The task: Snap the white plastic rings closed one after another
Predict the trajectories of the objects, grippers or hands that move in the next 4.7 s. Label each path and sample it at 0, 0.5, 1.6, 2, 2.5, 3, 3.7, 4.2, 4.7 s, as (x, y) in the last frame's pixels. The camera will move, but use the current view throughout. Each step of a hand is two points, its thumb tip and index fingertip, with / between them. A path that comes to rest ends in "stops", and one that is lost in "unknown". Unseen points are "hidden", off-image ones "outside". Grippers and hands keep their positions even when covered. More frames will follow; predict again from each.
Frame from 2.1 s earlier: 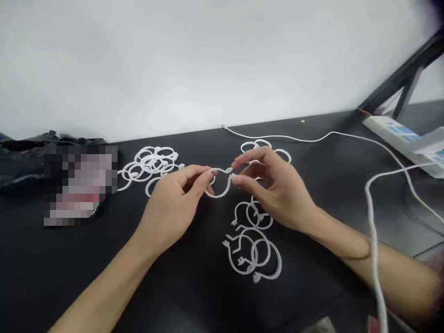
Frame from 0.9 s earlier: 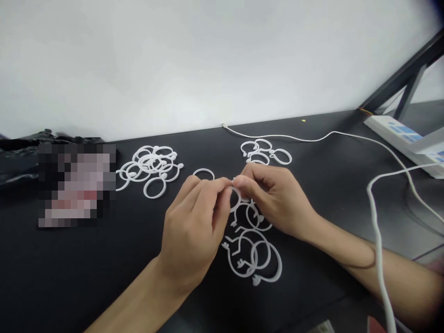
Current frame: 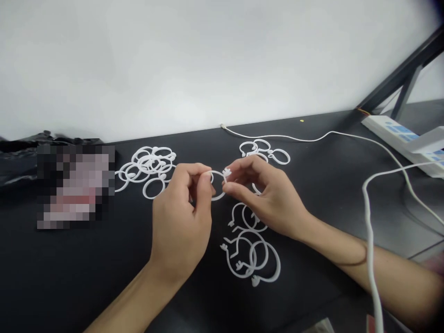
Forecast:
white plastic snap ring: (216, 185) (228, 188) (221, 189) (221, 188) hidden hidden hidden hidden hidden
white plastic snap ring: (204, 178) (204, 178) hidden hidden (203, 179) (214, 173) (215, 190) (217, 193) (216, 199)
left hand: (207, 175)/(210, 175) (223, 178)/(226, 180) (225, 180)/(221, 169) (234, 192)/(227, 172) (176, 163)/(171, 146) (209, 169)/(212, 166) (216, 173)/(221, 181) (208, 175)/(217, 180) (207, 178)/(213, 177)
right hand: (222, 190)/(227, 172) (231, 182)/(221, 166) (231, 181)/(228, 176) (232, 180)/(232, 179) (216, 190)/(209, 183) (224, 181)/(224, 183) (229, 183)/(220, 178) (227, 184)/(232, 188) (225, 184)/(229, 208)

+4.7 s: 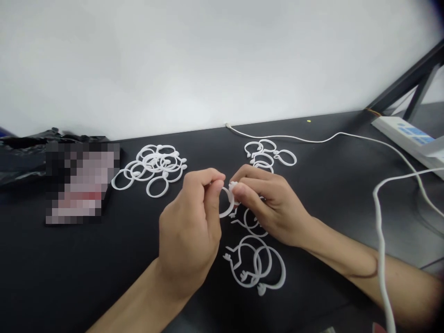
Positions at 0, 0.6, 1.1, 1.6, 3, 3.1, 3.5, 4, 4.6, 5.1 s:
white plastic snap ring: (223, 202) (226, 203) (225, 189) (228, 190) (230, 188) (230, 188) (230, 185) (230, 195) (231, 187) (226, 185)
left hand: (214, 180)/(219, 178) (219, 185)/(223, 179) (220, 178)/(221, 184) (227, 180)/(228, 185) (230, 181)/(229, 176) (228, 180)/(228, 173) (227, 181)/(228, 183) (224, 183)/(231, 179) (238, 195)/(235, 168) (234, 193)/(224, 164)
right hand: (232, 186)/(235, 210) (226, 193)/(237, 221) (229, 187)/(227, 183) (233, 186)/(221, 171) (235, 184)/(223, 168) (234, 183)/(224, 167) (234, 183)/(228, 169) (232, 191)/(233, 188) (238, 181)/(237, 174) (244, 178)/(236, 177)

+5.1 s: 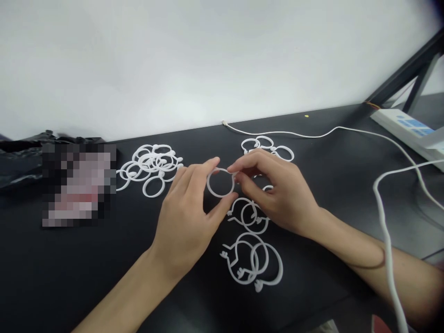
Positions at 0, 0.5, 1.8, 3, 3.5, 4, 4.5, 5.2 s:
white plastic snap ring: (221, 182) (202, 169) hidden hidden hidden hidden hidden hidden
white plastic snap ring: hidden hidden (223, 172) (224, 181) (224, 174) (220, 177) (221, 170) (211, 177)
left hand: (229, 190)/(219, 161) (210, 173)/(204, 153) (228, 187)/(223, 156) (220, 180)/(229, 174) (215, 173)/(225, 171) (212, 172)/(221, 170) (216, 177)/(223, 174) (209, 166)/(221, 170)
right hand: (239, 175)/(231, 173) (248, 159)/(241, 146) (229, 174)/(230, 176) (223, 168)/(229, 173) (229, 162)/(231, 166) (230, 166)/(226, 161) (228, 165)/(231, 163) (229, 176)/(220, 162)

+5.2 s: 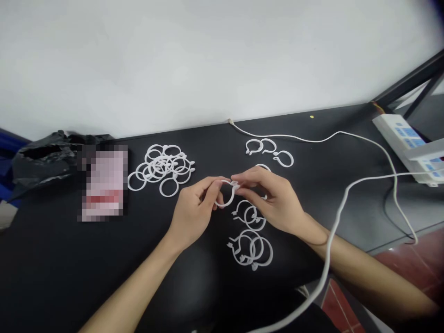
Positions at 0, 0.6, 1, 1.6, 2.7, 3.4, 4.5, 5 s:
white plastic snap ring: (224, 192) (226, 198) (228, 199) (231, 195) (235, 194) (233, 197) (229, 193) hidden
left hand: (222, 181)/(230, 181) (223, 188)/(231, 183) (229, 193)/(234, 184) (226, 189)/(229, 185) (228, 189)/(229, 189) (228, 187)/(232, 185) (237, 199)/(232, 182) (173, 165)/(163, 143)
right hand: (239, 192)/(232, 181) (239, 194)/(238, 194) (235, 193)/(243, 201) (235, 191)/(235, 183) (239, 189)/(231, 175) (241, 192)/(232, 182) (244, 186)/(236, 186) (262, 155)/(258, 146)

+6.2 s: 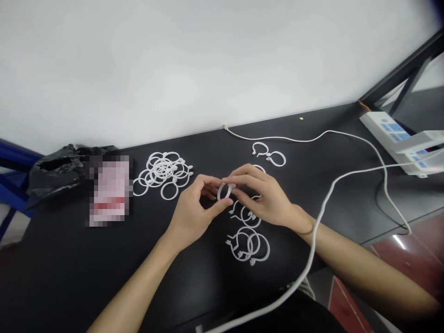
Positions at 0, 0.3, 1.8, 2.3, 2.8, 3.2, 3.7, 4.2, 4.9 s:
white plastic snap ring: (225, 192) (222, 195) (215, 193) (218, 187) (222, 185) (220, 187) (222, 193) (226, 195) hidden
left hand: (231, 198)/(222, 187) (234, 203)/(227, 183) (228, 197)/(219, 183) (223, 193)/(224, 192) (225, 193)/(225, 194) (224, 195)/(220, 176) (229, 197)/(224, 182) (234, 202)/(227, 185) (179, 176)/(164, 155)
right hand: (236, 190)/(223, 182) (235, 188)/(228, 188) (232, 191)/(229, 191) (232, 184)/(231, 184) (234, 180)/(233, 180) (232, 192)/(227, 181) (231, 191)/(226, 186) (242, 186)/(234, 193) (255, 164)/(253, 158)

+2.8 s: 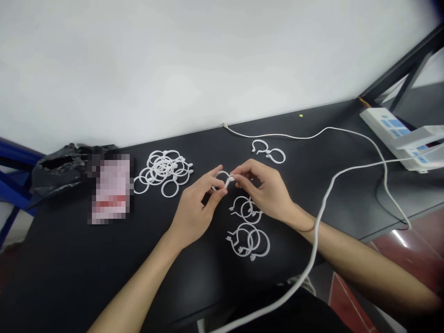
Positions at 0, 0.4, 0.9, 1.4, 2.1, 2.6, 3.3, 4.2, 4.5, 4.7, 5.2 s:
white plastic snap ring: (222, 181) (220, 183) (222, 189) (226, 191) hidden hidden (155, 202) stops
white plastic snap ring: (257, 170) (257, 170) (257, 170) (257, 170) (257, 170) (256, 172) (221, 183) (224, 193) (224, 197) (225, 201) (227, 204)
left hand: (225, 190)/(226, 191) (224, 191)/(220, 172) (229, 194)/(224, 178) (234, 198)/(227, 181) (180, 173)/(165, 153) (186, 172)/(175, 150) (212, 180)/(218, 174) (239, 206)/(228, 181) (241, 207)/(227, 187) (241, 206)/(226, 194) (243, 208)/(226, 210)
right hand: (234, 177)/(233, 177) (232, 188)/(227, 178) (231, 187)/(226, 182) (242, 182)/(234, 189) (255, 161)/(253, 155) (255, 165)/(254, 165) (230, 190)/(232, 186) (234, 187)/(235, 189) (231, 189)/(237, 190) (228, 190)/(237, 195) (226, 191)/(240, 203)

